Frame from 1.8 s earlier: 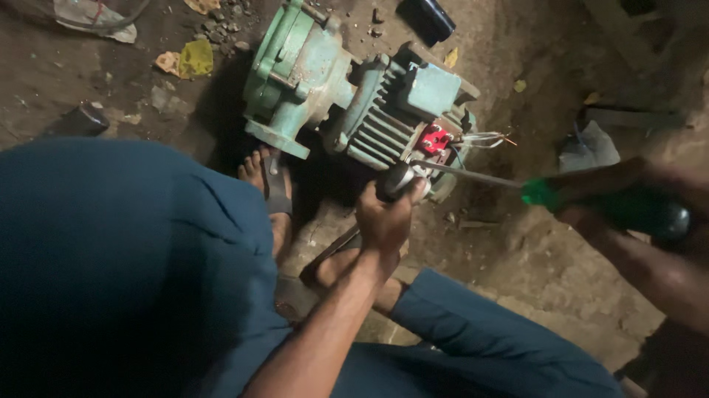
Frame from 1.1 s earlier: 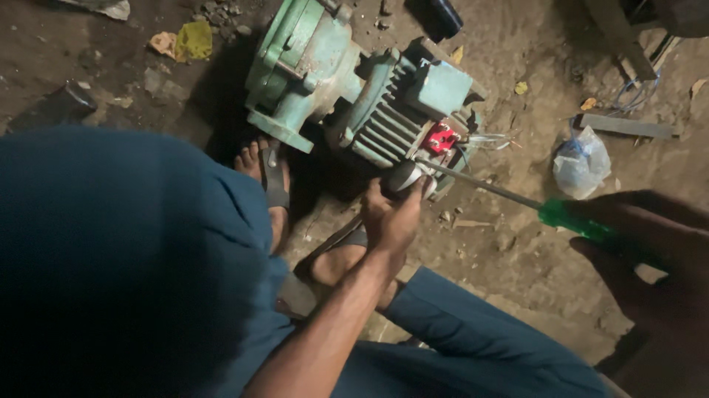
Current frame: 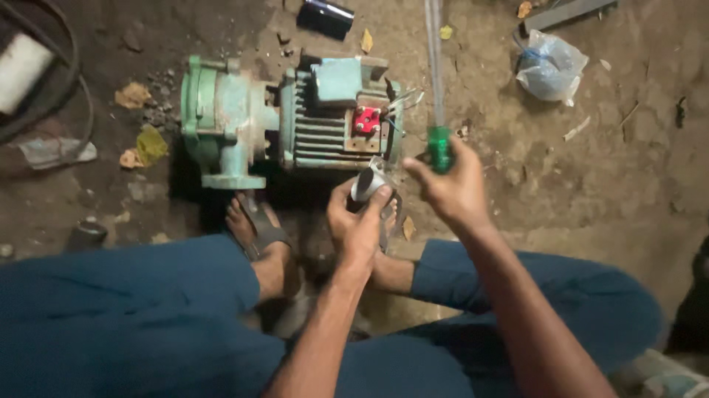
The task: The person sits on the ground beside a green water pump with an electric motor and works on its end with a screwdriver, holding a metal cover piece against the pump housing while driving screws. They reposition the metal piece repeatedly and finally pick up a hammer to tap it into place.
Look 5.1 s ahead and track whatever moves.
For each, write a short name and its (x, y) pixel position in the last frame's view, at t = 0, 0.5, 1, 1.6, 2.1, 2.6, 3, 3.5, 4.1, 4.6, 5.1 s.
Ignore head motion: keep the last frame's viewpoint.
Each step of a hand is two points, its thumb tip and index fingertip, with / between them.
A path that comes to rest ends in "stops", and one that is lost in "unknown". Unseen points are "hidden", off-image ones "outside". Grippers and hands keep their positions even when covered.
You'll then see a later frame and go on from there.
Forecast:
green-handled flathead screwdriver: (436, 94) (418, 104) (444, 215) (458, 278) (463, 273) (531, 191) (526, 194) (507, 233) (463, 256) (458, 283) (461, 283)
silver metal cover piece: (370, 184) (377, 186) (347, 168) (233, 182) (308, 214) (457, 215) (450, 212) (445, 215) (422, 215) hidden hidden
small metal screw: hidden hidden hidden hidden hidden (480, 213) (475, 212) (473, 219) (448, 219) (444, 201) (448, 198)
left hand: (386, 192)/(366, 181) (389, 197)/(374, 173) (353, 182)/(330, 158) (235, 182)/(229, 160) (304, 216)/(310, 190) (473, 217)/(477, 206) (472, 214)/(477, 206) (465, 222)/(474, 213) (439, 222)/(445, 214) (435, 203)/(446, 197) (435, 198)/(449, 190)
right hand: (412, 158)/(428, 153) (407, 167)/(423, 139) unknown

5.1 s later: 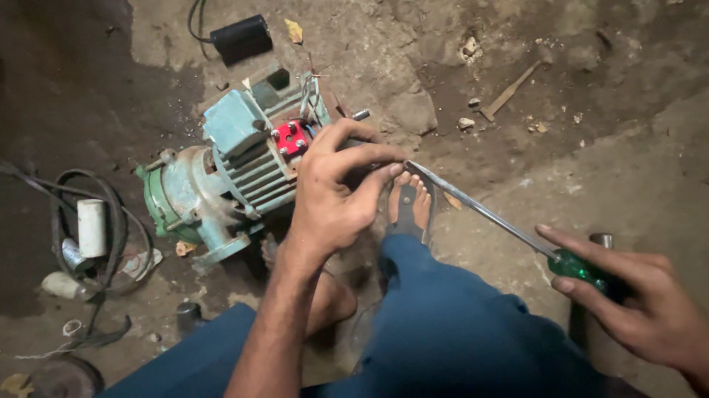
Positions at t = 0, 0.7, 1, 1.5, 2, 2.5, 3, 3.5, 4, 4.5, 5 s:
green-handled flathead screwdriver: (526, 240) (575, 180) (552, 224) (526, 226) (483, 106) (455, 67) (479, 45) (451, 66) (454, 60) (438, 82) (396, 70)
silver metal cover piece: hidden hidden (364, 201) (389, 208) (400, 182) (376, 178) (366, 174) (364, 176) (360, 173) (347, 176) (327, 170)
small metal screw: (404, 164) (404, 182) (404, 188) (426, 199) (423, 177) (420, 153) (411, 147) (412, 154) (408, 147) (407, 152) (381, 145)
left hand: (389, 171)/(397, 154) (376, 167)/(382, 151) (396, 193)/(398, 182) (419, 203)/(419, 194) (430, 179)/(425, 164) (409, 167)/(399, 157) (402, 163)/(397, 151) (398, 171)/(393, 162) (398, 169)/(388, 149) (391, 173)/(381, 153) (375, 164)/(358, 145)
right hand: (558, 286)/(548, 230) (562, 246)/(571, 228) (527, 243)/(541, 242) (508, 245)/(522, 246) (453, 165)/(450, 152) (429, 155)/(434, 141) (425, 141)/(431, 128) (422, 153)/(422, 138) (424, 153)/(425, 140) (425, 149)/(421, 145) (395, 140)/(394, 131)

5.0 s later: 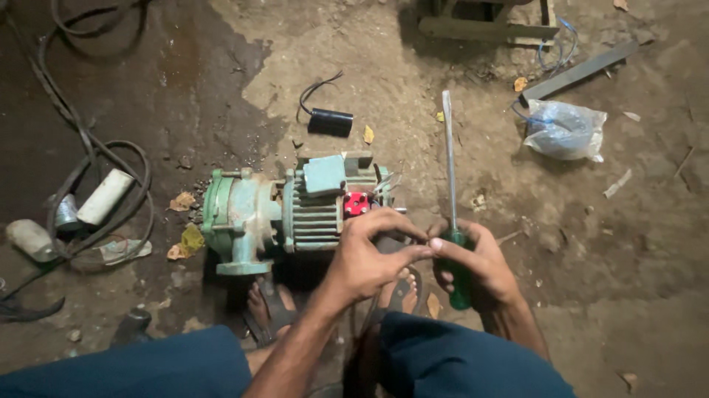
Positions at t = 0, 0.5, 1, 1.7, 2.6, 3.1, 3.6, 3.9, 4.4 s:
green-handled flathead screwdriver: (453, 201) (452, 194) (453, 207) (463, 141) (467, 187) (469, 170) (432, 170) (408, 184) (400, 177)
silver metal cover piece: (390, 243) (385, 237) (385, 239) hidden (393, 212) (402, 234) (400, 240) (394, 254) (366, 253)
left hand: (428, 253)/(419, 236) (423, 249)/(414, 231) (423, 246)/(412, 236) (427, 162)/(418, 156) (391, 217)/(381, 193) (409, 259)/(393, 216) (417, 259)/(393, 217) (413, 269)/(386, 238) (383, 260)/(363, 246)
right hand: (436, 244)/(433, 237) (433, 240)/(430, 235) (434, 239)/(429, 234) (426, 169)/(425, 168) (431, 213)/(429, 206) (429, 215)/(428, 207) (414, 224)/(415, 216) (402, 230)/(403, 222) (397, 227)/(397, 209)

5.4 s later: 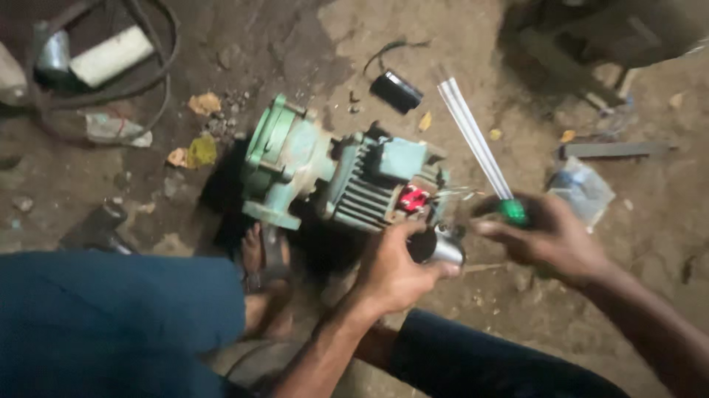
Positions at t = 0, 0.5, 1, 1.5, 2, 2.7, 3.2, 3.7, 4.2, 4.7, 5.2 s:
green-handled flathead screwdriver: (487, 166) (462, 174) (427, 200) (479, 212) (499, 279) (503, 259) (504, 256) (509, 244) (505, 243) (502, 241) (503, 233)
silver metal cover piece: (436, 247) (421, 239) (387, 254) (390, 247) (391, 239) stops
left hand: (455, 270)/(423, 228) (436, 266)/(427, 232) (406, 259)/(399, 248) (408, 250)/(396, 247) (412, 237)/(392, 239) (413, 230)/(394, 235) (415, 228)/(392, 234) (416, 226)/(392, 229) (415, 223)/(386, 228) (412, 216)/(381, 221) (415, 217)/(376, 218)
right hand: (483, 234)/(481, 225) (447, 232)/(448, 232) (410, 245)/(417, 249) (470, 267)/(467, 247) (532, 329)/(521, 291) (534, 285)/(524, 267) (541, 281)/(532, 263) (539, 267)/(525, 247) (527, 280)/(519, 242) (541, 268)/(515, 242) (539, 266)/(524, 242)

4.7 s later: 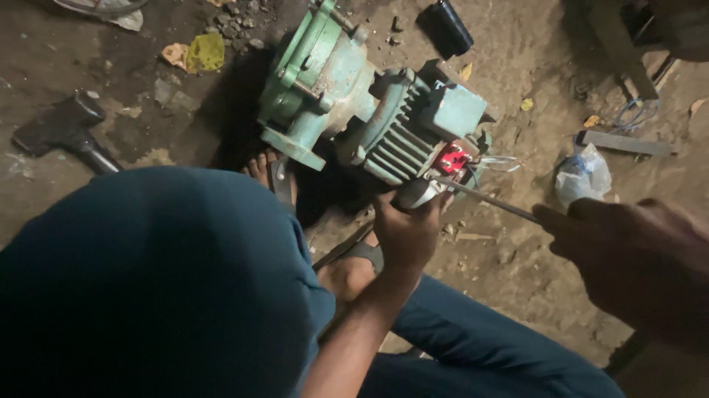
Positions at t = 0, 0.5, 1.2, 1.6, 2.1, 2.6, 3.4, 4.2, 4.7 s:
green-handled flathead screwdriver: (532, 218) (538, 211) (540, 217) (538, 213) (541, 205) (544, 205) (543, 213) (546, 210) (550, 212)
left hand: (448, 177)/(408, 175) (452, 178)/(404, 171) (447, 178)/(404, 171) (455, 173)/(405, 168) (458, 176)/(403, 168) (458, 180)/(411, 171) (457, 177)/(403, 162) (458, 181)/(405, 170) (453, 179)/(404, 170)
right hand: (570, 253)/(543, 221) (570, 250)/(557, 223) (556, 254)/(543, 210) (577, 240)/(551, 219) (569, 242)/(547, 215) (574, 237)/(568, 222) (562, 233)/(550, 213) (569, 249)/(568, 196) (567, 243)/(570, 213)

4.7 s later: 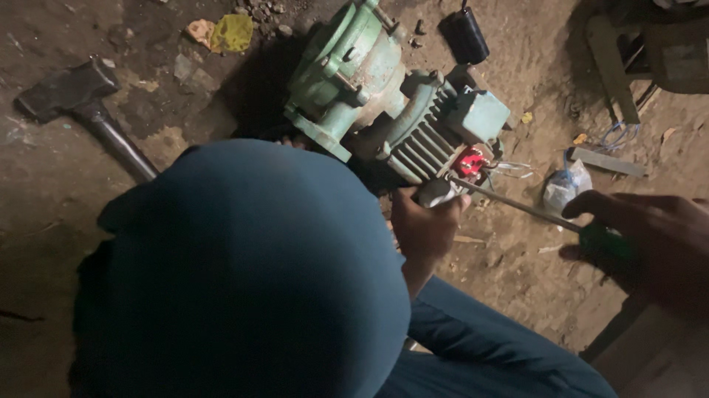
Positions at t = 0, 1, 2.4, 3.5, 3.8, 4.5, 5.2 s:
green-handled flathead screwdriver: (556, 220) (584, 236) (566, 268) (562, 219) (562, 211) (561, 224) (555, 223)
silver metal cover piece: (439, 192) (448, 196) (459, 211) (447, 194) stops
left hand: (472, 182)/(424, 171) (296, 128)/(296, 88) (306, 138)/(293, 105) (475, 194)/(428, 172) stops
right hand: (572, 250)/(575, 222) (601, 271)/(596, 238) (600, 308)/(591, 277) (581, 242)/(582, 224) (587, 227)/(586, 215) (573, 249)/(574, 241) (572, 256)/(569, 234)

